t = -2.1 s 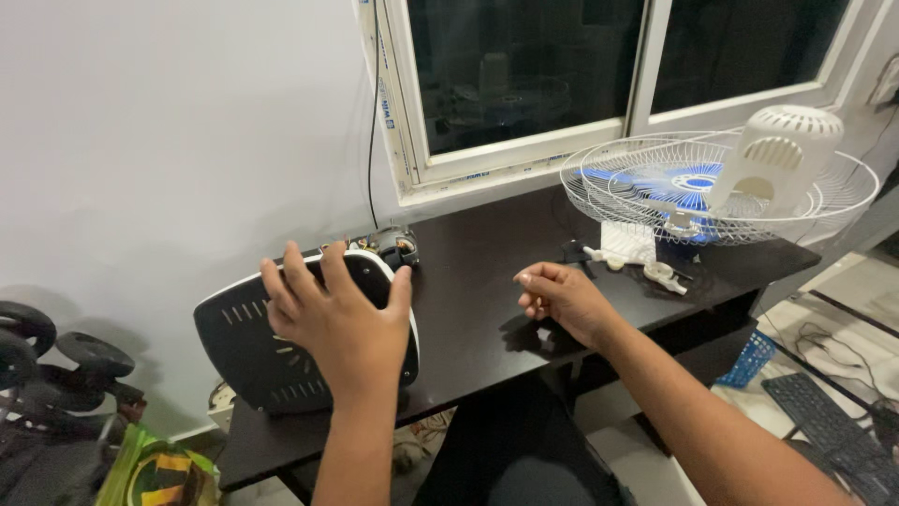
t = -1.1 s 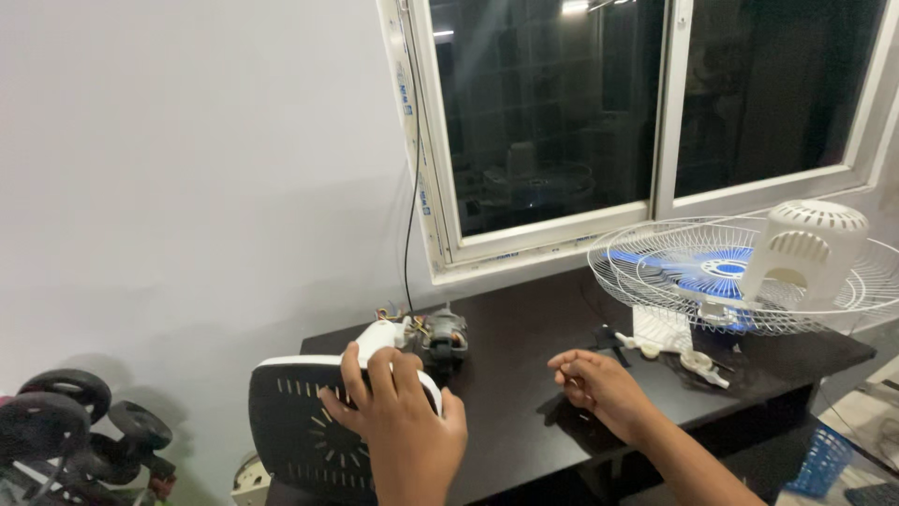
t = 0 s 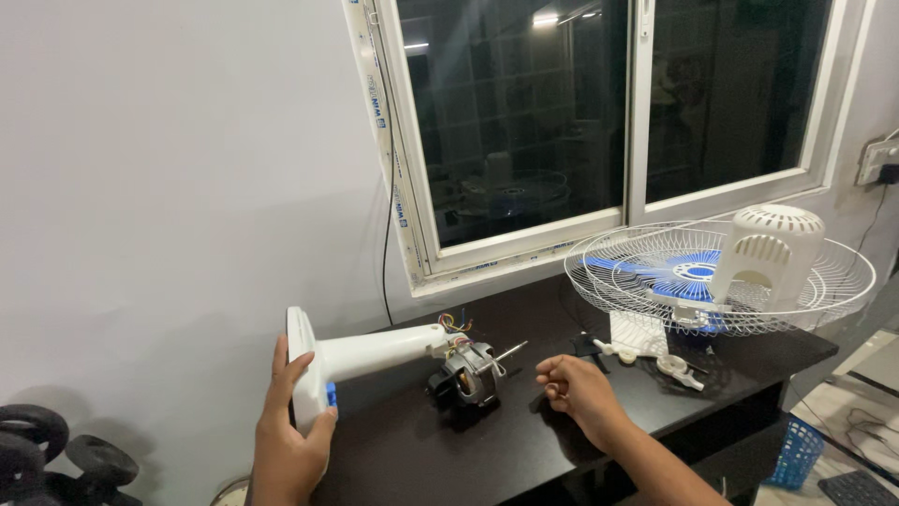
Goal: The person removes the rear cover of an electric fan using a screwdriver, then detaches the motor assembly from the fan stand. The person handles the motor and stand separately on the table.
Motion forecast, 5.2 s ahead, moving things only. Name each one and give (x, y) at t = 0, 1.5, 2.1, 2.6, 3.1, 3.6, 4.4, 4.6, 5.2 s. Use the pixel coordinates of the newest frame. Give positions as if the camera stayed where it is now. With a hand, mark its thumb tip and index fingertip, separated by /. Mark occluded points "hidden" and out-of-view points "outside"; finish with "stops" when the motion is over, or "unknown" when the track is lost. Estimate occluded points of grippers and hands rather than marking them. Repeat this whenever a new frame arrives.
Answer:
white oscillation knob with black cap: (600, 346) (602, 343) (504, 382) (468, 397) (447, 394) (449, 404) (444, 406) stops
left hand: (328, 410)/(310, 354) (444, 395)/(411, 373) (444, 407)/(415, 371) (435, 391)/(431, 388) (444, 402)/(445, 404) (440, 392)/(433, 391) (433, 401)/(434, 386) (433, 401)/(434, 391) (434, 403)/(433, 395)
right hand: (557, 366)/(542, 370) (600, 348)/(619, 353) (509, 402)/(516, 390) (482, 415)/(485, 396) (459, 413)/(466, 396) (451, 421)/(469, 420) (448, 434)/(466, 427) stops

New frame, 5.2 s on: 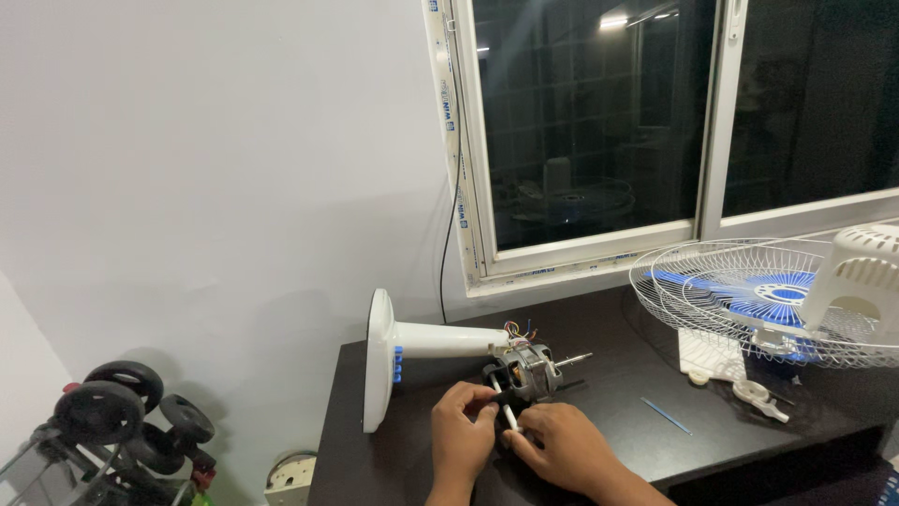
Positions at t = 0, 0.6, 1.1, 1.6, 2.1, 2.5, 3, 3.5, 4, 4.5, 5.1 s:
white oscillation knob with black cap: (507, 412) (505, 409) (506, 409) (507, 406) (507, 406) (509, 400) (508, 394) stops
left hand: (493, 405)/(492, 396) (490, 404)/(491, 393) (489, 400)/(490, 389) (490, 399)/(491, 388) (488, 400)/(491, 385) (487, 395)/(488, 383) (483, 392)/(481, 381) (485, 389)/(474, 354) (476, 389)/(473, 389) (489, 392)/(485, 386) (496, 391)/(488, 355)
right hand: (508, 438)/(528, 439) (506, 434)/(523, 436) (505, 429)/(531, 436) (508, 427)/(523, 428) (507, 429)/(521, 419) (511, 421)/(519, 397) (516, 407)/(517, 393) (509, 414)/(510, 395) (511, 413)/(513, 395) (512, 410)/(513, 392) (508, 405)/(515, 399)

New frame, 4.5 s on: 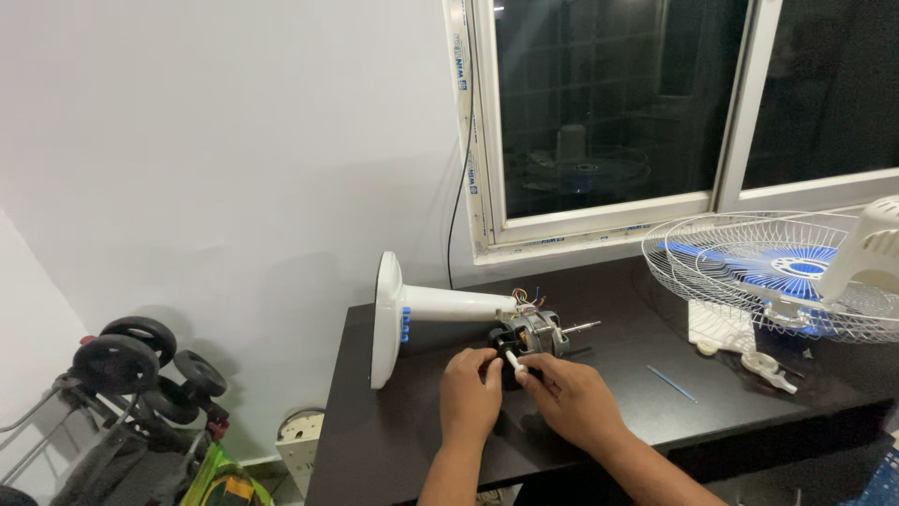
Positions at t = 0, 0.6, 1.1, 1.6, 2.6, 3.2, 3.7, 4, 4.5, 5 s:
left hand: (497, 360)/(493, 354) (504, 359)/(497, 324) (502, 358)/(503, 322) (505, 354)/(506, 326) (506, 360)/(507, 330) (507, 362)/(508, 333) (509, 362)/(506, 326) (507, 359)/(503, 325) (507, 360)/(508, 329) (519, 368)/(512, 329)
right hand: (520, 378)/(522, 360) (516, 372)/(524, 367) (519, 369)/(528, 365) (579, 342)/(571, 320) (522, 347)/(526, 339) (522, 349)/(527, 342) (522, 351)/(524, 342) (524, 349)/(525, 333) stops

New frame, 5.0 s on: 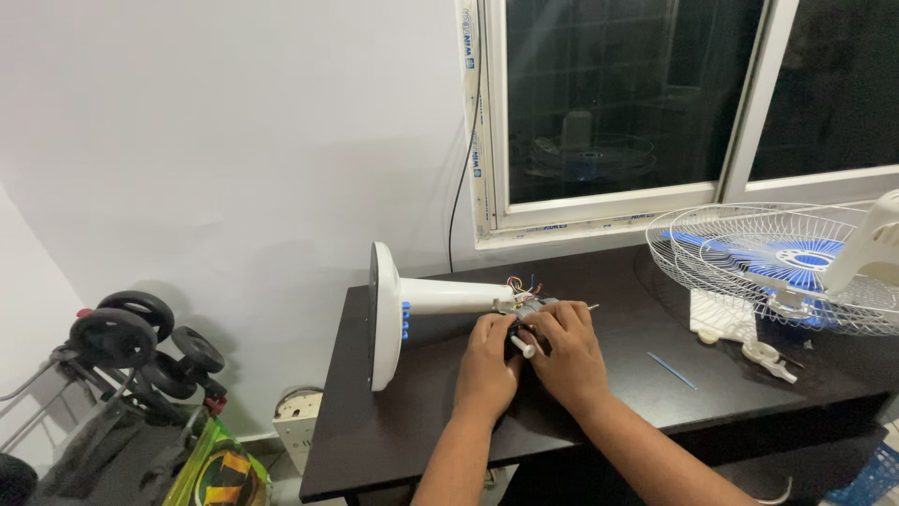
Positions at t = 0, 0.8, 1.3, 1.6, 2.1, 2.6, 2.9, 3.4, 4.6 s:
thin blue stick: (671, 371) (671, 371) (671, 371) (671, 371) (671, 371) (671, 371) (671, 371) (647, 394) (537, 309)
left hand: (519, 356)/(513, 317) (515, 355)/(510, 316) (512, 354)/(510, 316) (510, 355)/(509, 318) (507, 359)/(503, 321) (507, 356)/(496, 319) (502, 353)/(489, 314) (506, 353)/(494, 316) (505, 354)/(500, 323)
right hand: (523, 335)/(529, 321) (525, 338)/(519, 327) (524, 336)/(520, 327) (521, 335)/(529, 331) (519, 340)/(528, 335) (644, 410)/(662, 372) (680, 437)/(679, 398) (670, 406)/(664, 392) (539, 349)/(538, 331)

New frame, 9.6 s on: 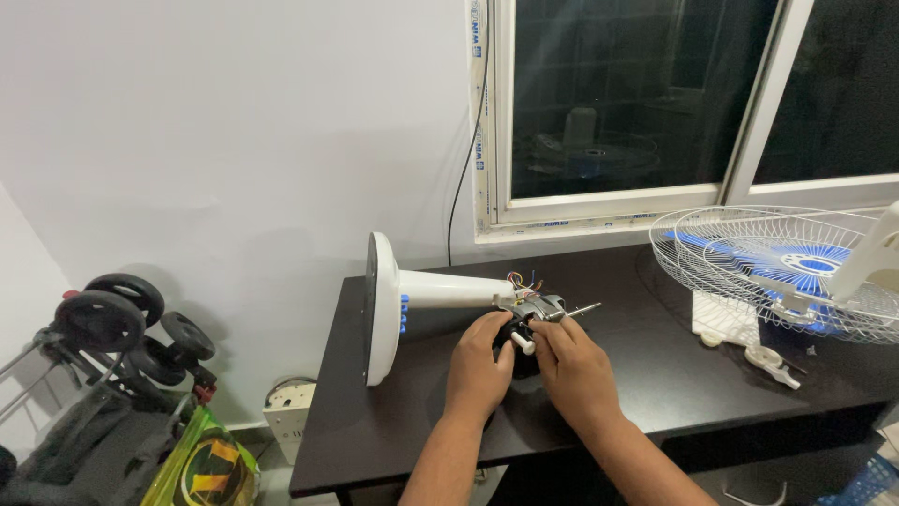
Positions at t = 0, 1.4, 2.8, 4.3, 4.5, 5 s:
left hand: (511, 343)/(508, 313) (509, 343)/(506, 313) (512, 336)/(513, 314) (524, 330)/(526, 325) stops
right hand: (536, 338)/(534, 324) (542, 335)/(545, 329) (538, 334)/(538, 327) (538, 343)/(541, 330) (540, 341)/(543, 328) (544, 332)/(550, 312)

